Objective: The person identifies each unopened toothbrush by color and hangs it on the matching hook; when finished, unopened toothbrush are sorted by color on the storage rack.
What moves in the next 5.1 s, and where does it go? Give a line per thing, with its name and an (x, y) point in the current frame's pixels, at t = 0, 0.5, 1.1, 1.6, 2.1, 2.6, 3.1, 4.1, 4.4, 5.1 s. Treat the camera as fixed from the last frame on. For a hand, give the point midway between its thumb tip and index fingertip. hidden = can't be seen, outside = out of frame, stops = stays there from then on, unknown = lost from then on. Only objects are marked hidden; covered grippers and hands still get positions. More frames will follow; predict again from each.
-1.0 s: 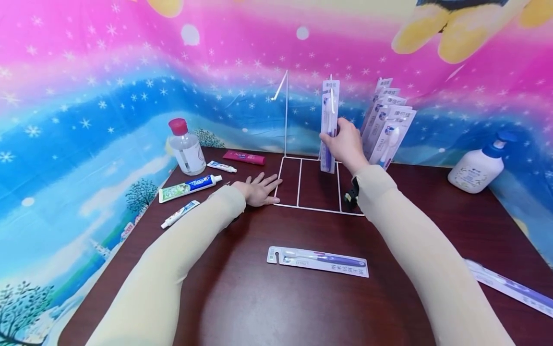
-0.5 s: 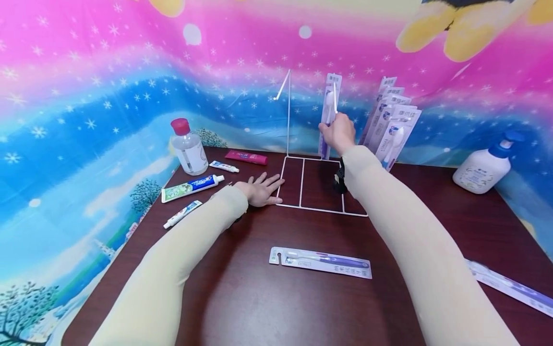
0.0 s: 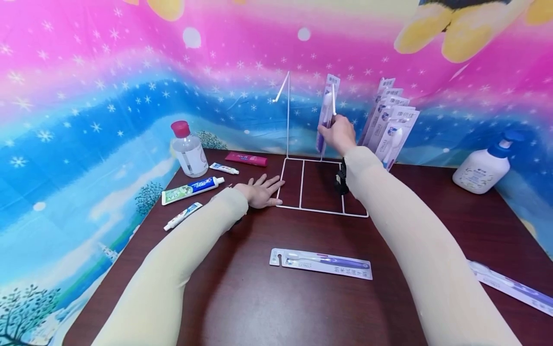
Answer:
packaged purple toothbrush: (327, 114) (329, 114) (339, 108) (339, 108) (339, 108) (339, 108) (339, 108) hidden hidden hidden
packaged purple toothbrush: (321, 263) (321, 263) (321, 263) (319, 255) (334, 160) (335, 151) (332, 140) (327, 124) stops
right hand: (319, 125) (323, 137) (306, 251) (312, 253) (324, 168) (326, 152) (324, 138) (318, 125) (320, 126) (324, 136)

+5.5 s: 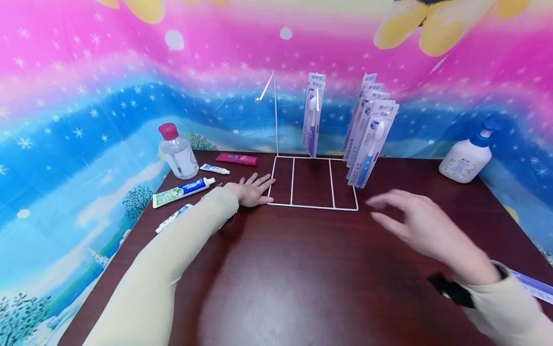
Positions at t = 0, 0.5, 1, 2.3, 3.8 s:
packaged purple toothbrush: (520, 280) (489, 268) (489, 270) (321, 151) (311, 124)
right hand: (366, 210) (460, 258) (466, 264) (311, 141) (306, 122)

